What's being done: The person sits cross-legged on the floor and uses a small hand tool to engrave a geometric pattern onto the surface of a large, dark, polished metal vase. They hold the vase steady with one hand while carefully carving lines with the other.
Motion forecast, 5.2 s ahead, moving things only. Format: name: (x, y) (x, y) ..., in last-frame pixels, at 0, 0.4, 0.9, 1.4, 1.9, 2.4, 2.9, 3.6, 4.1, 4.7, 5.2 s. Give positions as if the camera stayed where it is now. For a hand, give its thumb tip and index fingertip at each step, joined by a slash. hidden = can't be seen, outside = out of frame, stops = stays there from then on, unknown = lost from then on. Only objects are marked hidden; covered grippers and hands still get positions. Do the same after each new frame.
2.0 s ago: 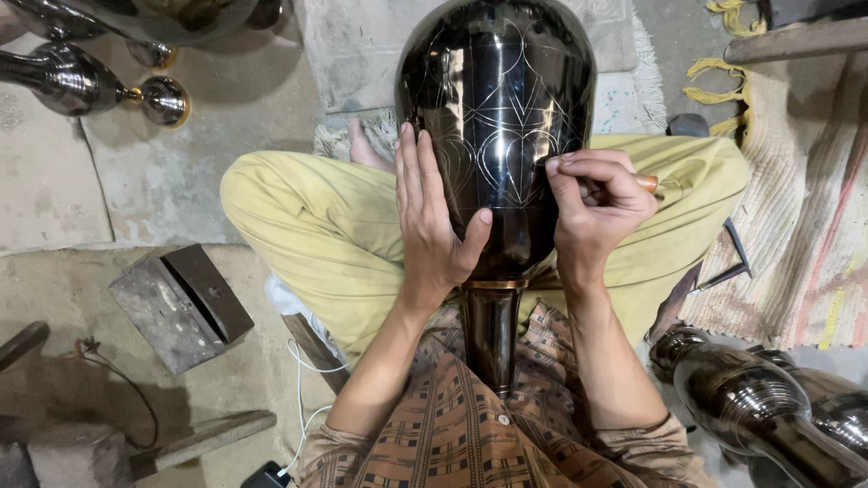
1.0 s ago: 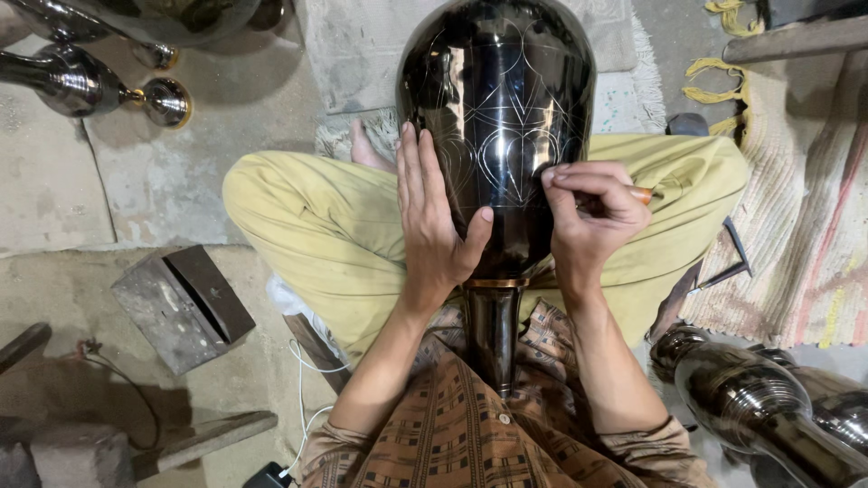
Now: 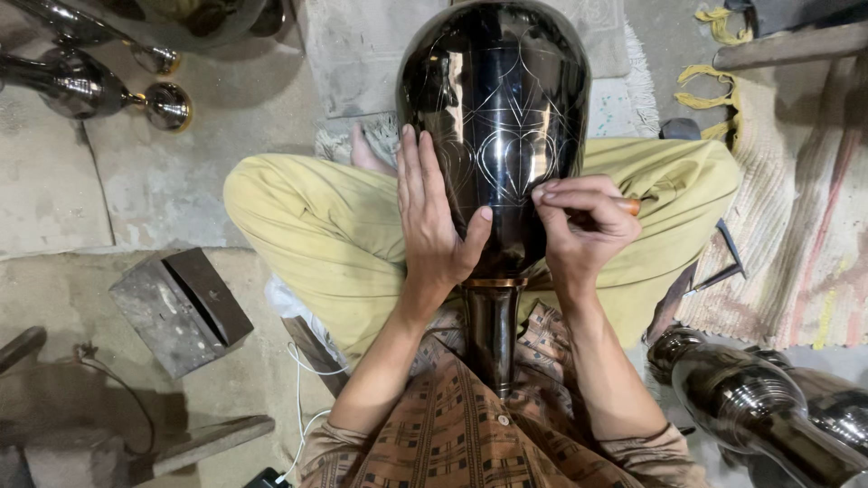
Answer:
orange-handled engraving tool: (594, 201) (590, 207) (585, 146) (585, 153) (579, 155) stops
right hand: (535, 190)/(546, 198) (532, 198)/(543, 209) (527, 139)/(536, 138) (530, 139)/(540, 140) (525, 142)/(532, 145) (526, 146)/(531, 147) (523, 148)/(530, 151) (524, 152)/(529, 153) (521, 154)/(527, 155) (523, 156)/(528, 157) (525, 162)/(528, 163)

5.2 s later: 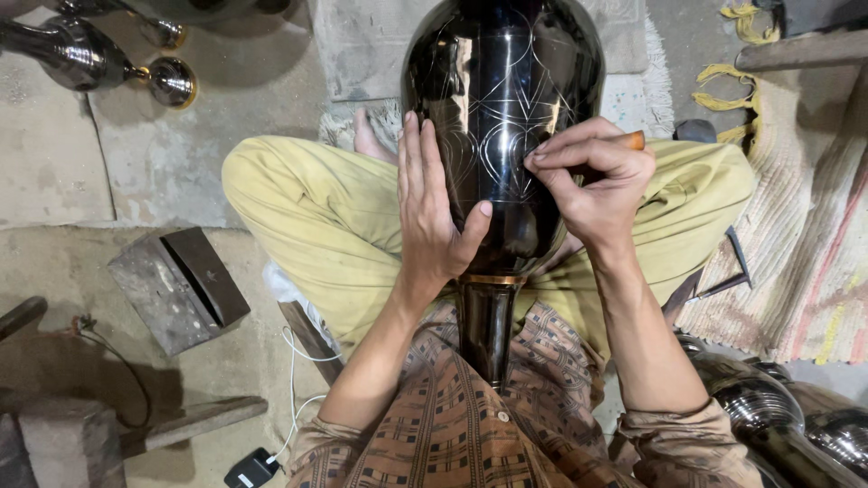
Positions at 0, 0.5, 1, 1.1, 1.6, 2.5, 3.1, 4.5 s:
orange-handled engraving tool: (590, 149) (594, 150) (597, 155) (595, 155) (601, 97) (605, 96) (613, 113) (609, 154)
right hand: (537, 156)/(540, 158) (538, 159)/(543, 164) (542, 168)/(548, 173) (543, 169)/(548, 174) (545, 119)/(555, 114) (547, 116)/(554, 113) (555, 123)/(563, 124) (551, 148)/(562, 154)

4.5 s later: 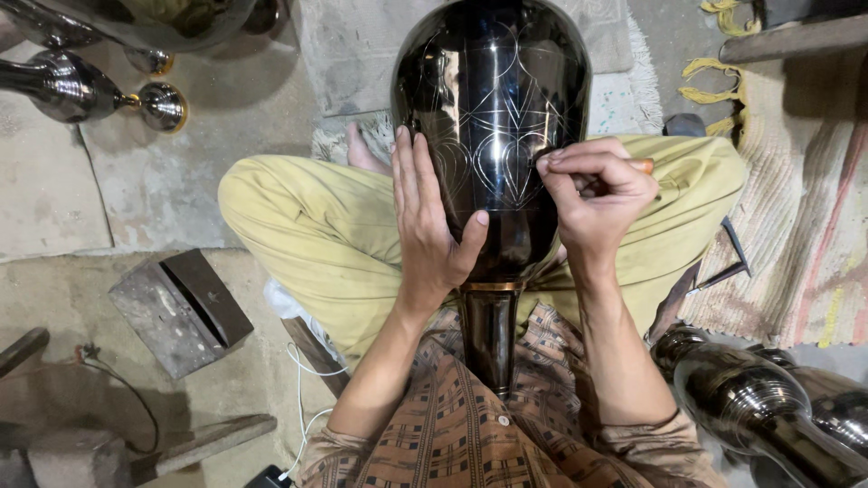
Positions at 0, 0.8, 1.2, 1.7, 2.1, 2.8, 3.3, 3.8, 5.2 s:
large black engraved metal vase: (491, 142) (487, 141) (486, 140) (486, 140) (486, 142) (488, 145) (490, 155) (482, 163) (459, 154)
orange-handled engraving tool: (601, 164) (597, 177) (594, 182) (593, 189) (590, 193) (603, 223) (538, 332) (650, 317) (576, 176)
left hand: (484, 208)/(414, 137) (481, 209)/(412, 136) (482, 207)/(410, 135) (481, 206)/(412, 134) (482, 207)/(411, 134) (483, 208)/(411, 132) (467, 86)/outside (444, 128)/(384, 57) (437, 134)/(370, 66)
right hand: (544, 160)/(555, 166) (541, 165)/(551, 173) (540, 168)/(550, 177) (535, 174)/(546, 185) (532, 181)/(543, 189) (550, 222)/(559, 224) (488, 372)/(514, 344) (603, 345)/(614, 323) (523, 156)/(524, 148)

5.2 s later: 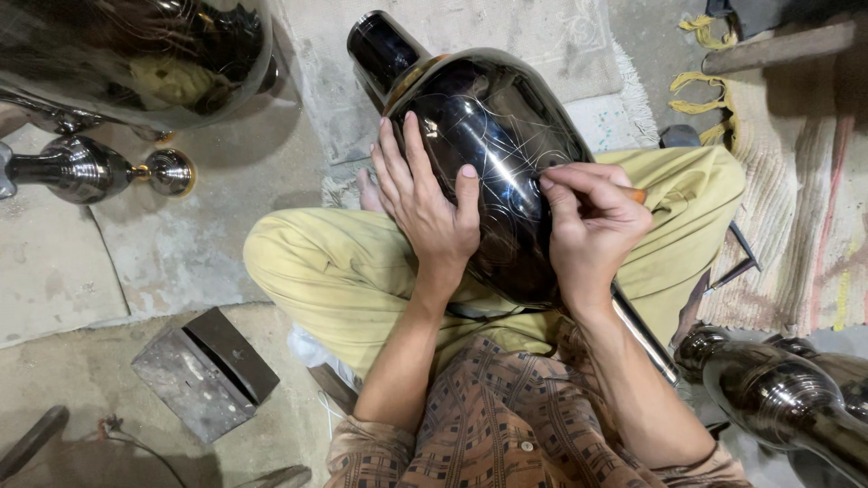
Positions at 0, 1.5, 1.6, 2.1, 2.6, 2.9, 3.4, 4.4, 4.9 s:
orange-handled engraving tool: (599, 188) (592, 189) (590, 187) (630, 195) (625, 172) (625, 173) (622, 173) stops
right hand: (549, 177)/(551, 170) (540, 182)/(541, 177) (540, 183)/(539, 179) (581, 180)/(589, 172) (574, 163)/(580, 155) (575, 160)/(582, 152) (574, 163)/(577, 153) (570, 165)/(573, 155) (568, 164)/(570, 156)

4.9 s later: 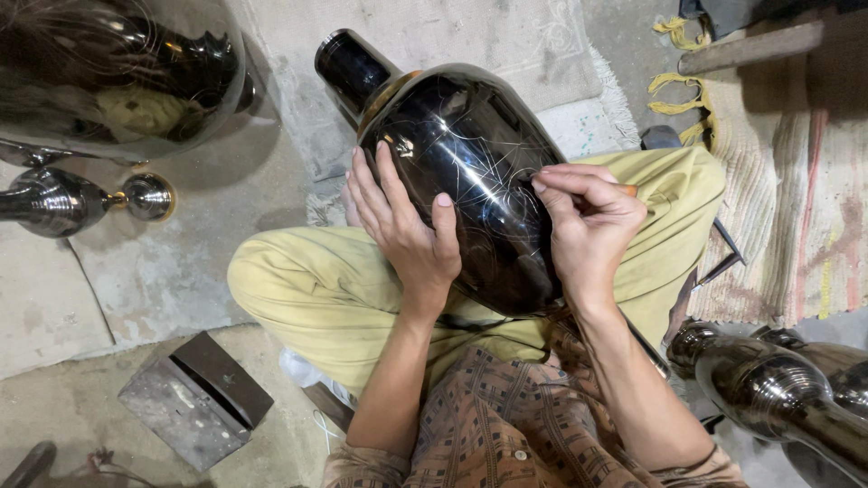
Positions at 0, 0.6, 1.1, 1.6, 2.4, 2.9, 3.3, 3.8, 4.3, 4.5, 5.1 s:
large black engraved metal vase: (472, 191) (471, 191) (471, 191) (473, 190) (480, 212) (493, 203) (500, 206) (479, 199) (466, 189) (461, 187) (456, 183)
orange-handled engraving tool: (590, 186) (589, 185) (585, 184) (585, 184) (659, 245) (592, 304) (605, 310) (671, 275) (606, 210) (543, 173) (536, 179)
left hand: (443, 196)/(380, 147) (442, 194)/(380, 146) (443, 195)/(380, 147) (443, 193)/(381, 145) (435, 192)/(379, 132) (450, 172)/(420, 95) (482, 173)/(459, 82) (576, 314)/(576, 285) (471, 265)/(390, 208) (467, 257)/(388, 207) (466, 255)/(385, 204)
right hand: (542, 180)/(542, 173) (542, 183)/(543, 176) (539, 182)/(540, 175) (540, 187)/(536, 179) (618, 231)/(620, 212) (545, 318)/(558, 285) (567, 317)/(572, 278) (631, 263)/(641, 237) (563, 212)/(575, 182) (495, 176)/(504, 149) (486, 175)/(491, 169)

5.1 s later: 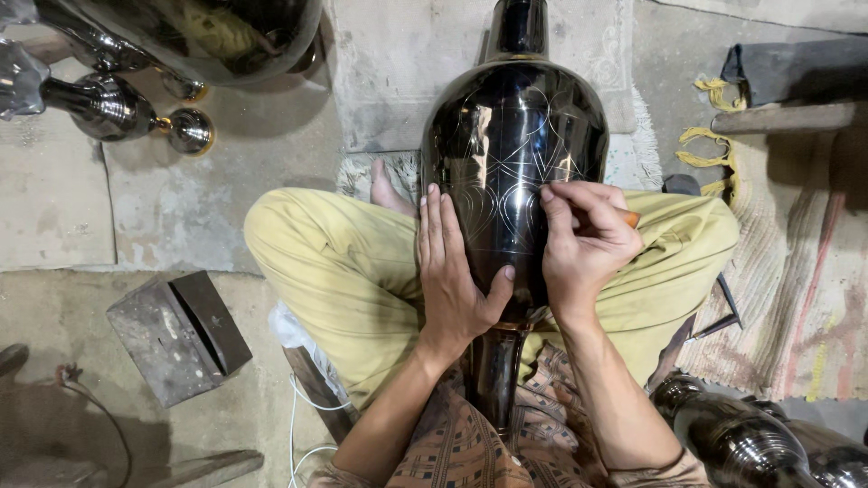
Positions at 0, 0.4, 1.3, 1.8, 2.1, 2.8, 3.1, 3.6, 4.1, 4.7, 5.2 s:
orange-handled engraving tool: (597, 207) (586, 209) (586, 203) (584, 197) (585, 195) (582, 193) (583, 193) (582, 195) (585, 193) (585, 196) (587, 202)
right hand: (547, 191)/(555, 186) (539, 195)/(543, 190) (537, 197)/(538, 192) (536, 197)/(537, 197) (538, 198)/(540, 196) (541, 201)/(540, 201) (543, 206)/(541, 206) (542, 210)/(542, 210) (543, 209)/(542, 209) (540, 213)/(542, 213) (544, 222)/(548, 223)

